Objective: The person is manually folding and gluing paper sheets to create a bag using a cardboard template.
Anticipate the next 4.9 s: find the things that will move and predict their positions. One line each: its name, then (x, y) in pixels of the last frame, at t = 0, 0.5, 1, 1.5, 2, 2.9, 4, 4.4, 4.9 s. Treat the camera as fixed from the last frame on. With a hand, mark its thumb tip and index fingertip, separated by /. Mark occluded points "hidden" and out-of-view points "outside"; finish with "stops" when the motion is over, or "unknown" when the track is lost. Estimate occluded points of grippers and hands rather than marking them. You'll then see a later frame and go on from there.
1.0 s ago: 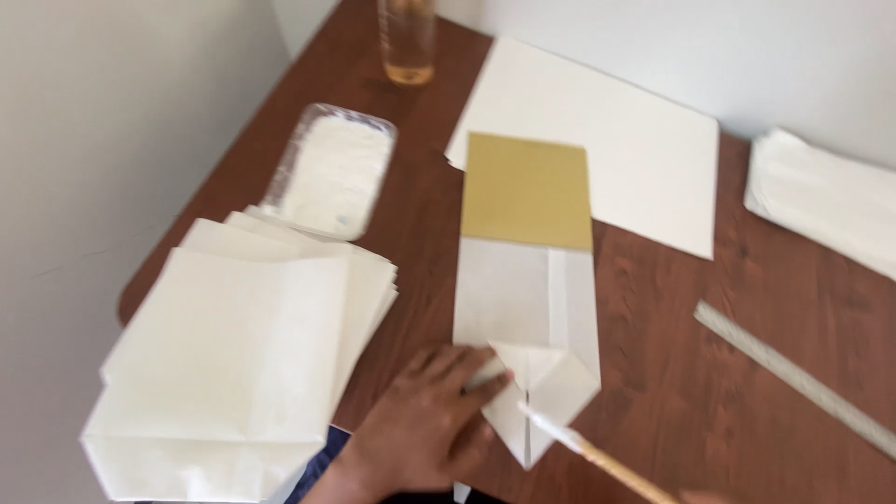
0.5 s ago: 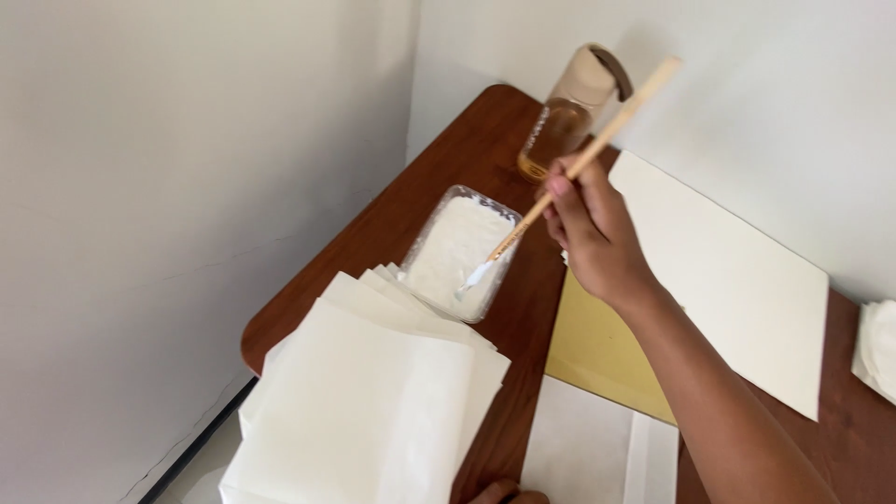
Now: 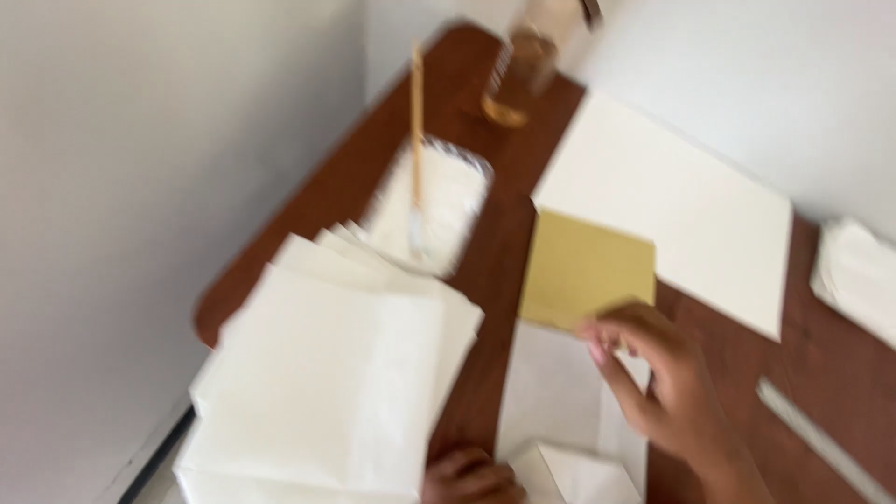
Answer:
white paper bag: (571, 417) (578, 459) (592, 466) (590, 458) (586, 451) (584, 450) (574, 443) stops
left hand: (503, 495)/(519, 493) outside outside outside outside outside (571, 498)/(539, 464) (573, 502)/(545, 461) (573, 503)/(543, 457)
right hand: (594, 344)/(578, 339) outside outside outside outside outside outside outside/(640, 503) outside/(624, 493)

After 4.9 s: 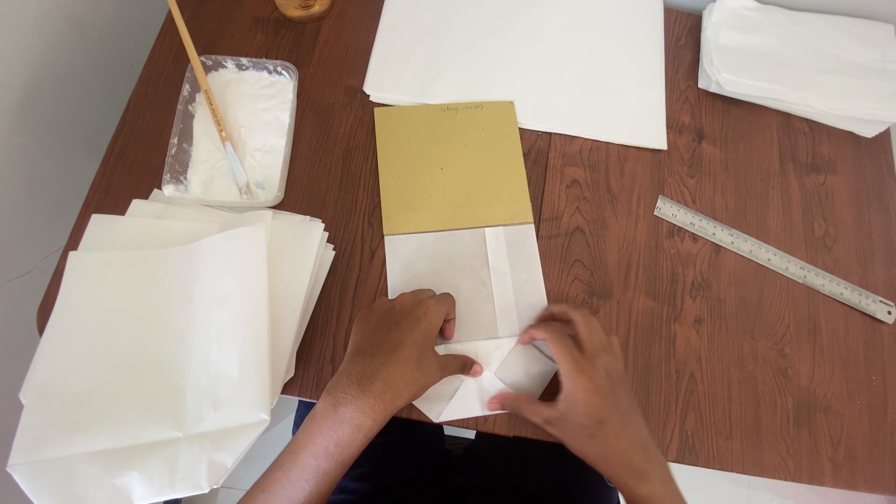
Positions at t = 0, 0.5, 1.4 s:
white paper bag: (466, 318) (467, 318) (483, 376)
yellow-brown cardboard template: (451, 167) (451, 167) (437, 212)
left hand: (479, 373)/(440, 342) (469, 366)/(441, 345) (459, 476)/(461, 475)
right hand: (488, 407)/(522, 348) (469, 384)/(489, 333) outside

